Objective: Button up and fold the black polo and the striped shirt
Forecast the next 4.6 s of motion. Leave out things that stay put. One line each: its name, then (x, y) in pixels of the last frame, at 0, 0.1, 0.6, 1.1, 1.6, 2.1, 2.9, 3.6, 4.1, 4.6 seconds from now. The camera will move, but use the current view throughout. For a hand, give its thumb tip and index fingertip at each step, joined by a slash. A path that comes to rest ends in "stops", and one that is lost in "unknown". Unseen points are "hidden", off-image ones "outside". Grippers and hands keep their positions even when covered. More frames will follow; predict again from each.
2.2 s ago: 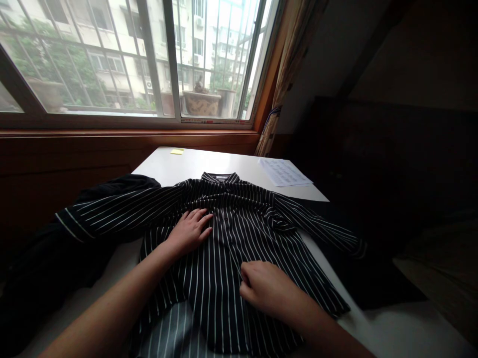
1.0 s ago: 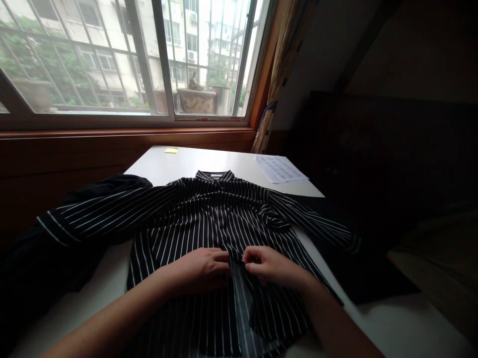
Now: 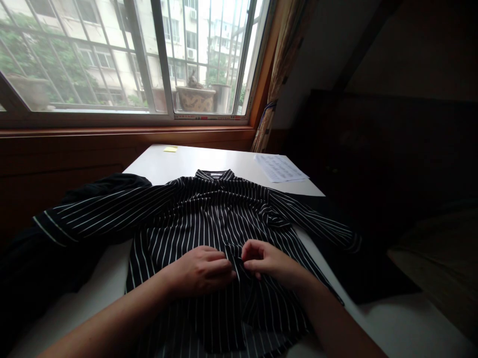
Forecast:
right hand: (244, 267)/(243, 260) (244, 267)/(244, 261) (242, 269)/(242, 263) (241, 269)/(243, 264) (241, 268)/(240, 264) (241, 275)/(240, 265) (239, 274)/(240, 266) (241, 283)/(238, 267) (242, 284)/(239, 267) (240, 272)/(239, 264)

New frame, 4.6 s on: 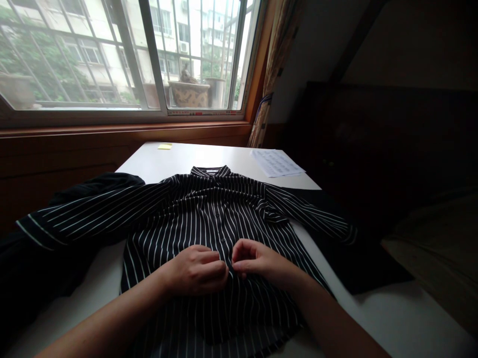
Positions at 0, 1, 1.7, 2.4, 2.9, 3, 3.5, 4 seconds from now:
left hand: (226, 274)/(218, 276) (226, 277)/(218, 278) (226, 279)/(228, 275) (225, 279)/(216, 283) (226, 281)/(217, 284) (226, 281)/(216, 284) stops
right hand: (235, 269)/(235, 261) (234, 274)/(236, 258) (235, 274)/(239, 257) (234, 263)/(236, 265) (233, 271)/(233, 273) stops

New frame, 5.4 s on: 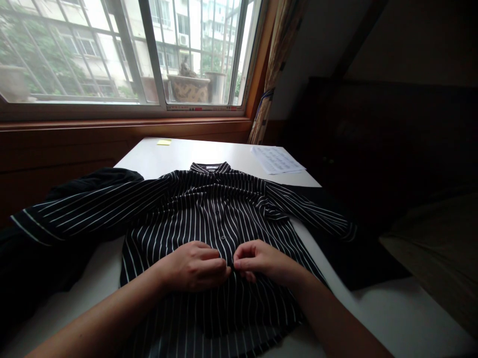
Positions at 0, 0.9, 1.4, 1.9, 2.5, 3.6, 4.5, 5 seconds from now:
left hand: (225, 271)/(218, 274) (221, 269)/(227, 266) (225, 267)/(216, 272) (223, 268)/(215, 272) (223, 266)/(214, 273) (220, 265)/(215, 271) (205, 228)/(208, 219) (195, 218)/(195, 204)
right hand: (234, 266)/(235, 268) (235, 264)/(235, 267) (234, 262)/(235, 266) (232, 272)/(227, 262) (230, 266)/(229, 263) (235, 261)/(235, 260) (250, 232)/(247, 222) (244, 224)/(242, 210)

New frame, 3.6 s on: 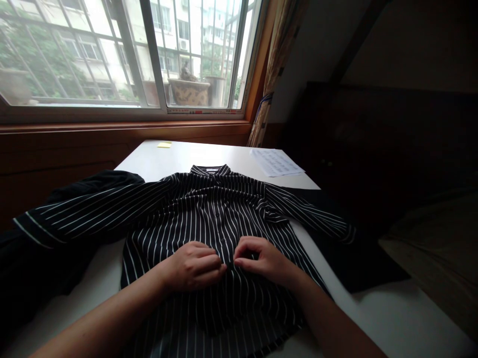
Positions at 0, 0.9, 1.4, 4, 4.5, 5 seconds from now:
left hand: (221, 268)/(216, 273) (206, 231)/(208, 222) (195, 221)/(195, 206) unknown
right hand: (235, 263)/(236, 262) (250, 235)/(247, 225) (244, 226)/(242, 212) (319, 274)/(309, 273) (301, 298)/(292, 290) (252, 314)/(257, 319)

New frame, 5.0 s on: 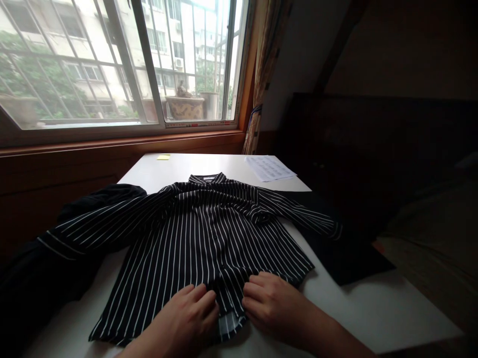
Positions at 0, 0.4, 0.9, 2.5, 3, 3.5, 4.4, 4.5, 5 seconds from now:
black shirt with white stripes: (211, 243) (211, 243) (213, 247) (212, 256) stops
left hand: (215, 321)/(214, 320) (214, 322)/(217, 322) (224, 354)/(214, 357) unknown
right hand: (248, 308)/(253, 312) (253, 311)/(253, 311) (257, 346)/(259, 344) (287, 303)/(281, 305) (278, 291)/(281, 295) (237, 265)/(238, 267) (227, 243)/(225, 222) (230, 238)/(228, 220) (242, 242)/(238, 243)

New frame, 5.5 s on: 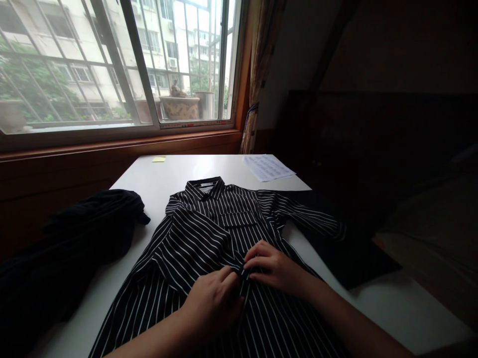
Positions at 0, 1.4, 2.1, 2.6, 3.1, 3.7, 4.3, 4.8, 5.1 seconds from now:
left hand: (236, 301)/(239, 290) (227, 261)/(229, 267) (225, 267)/(231, 263) (222, 272)/(228, 269) (225, 269)/(226, 268) (226, 265)/(226, 266) (226, 268)/(227, 269) (227, 270)/(229, 270) (227, 267)/(228, 276)
right hand: (251, 278)/(245, 271) (249, 290)/(238, 278) (246, 290)/(236, 284) (235, 276)/(231, 271) (232, 272)/(229, 270) (233, 274)/(227, 273) (231, 275)/(225, 274) (231, 273)/(228, 264) (232, 271)/(232, 269)

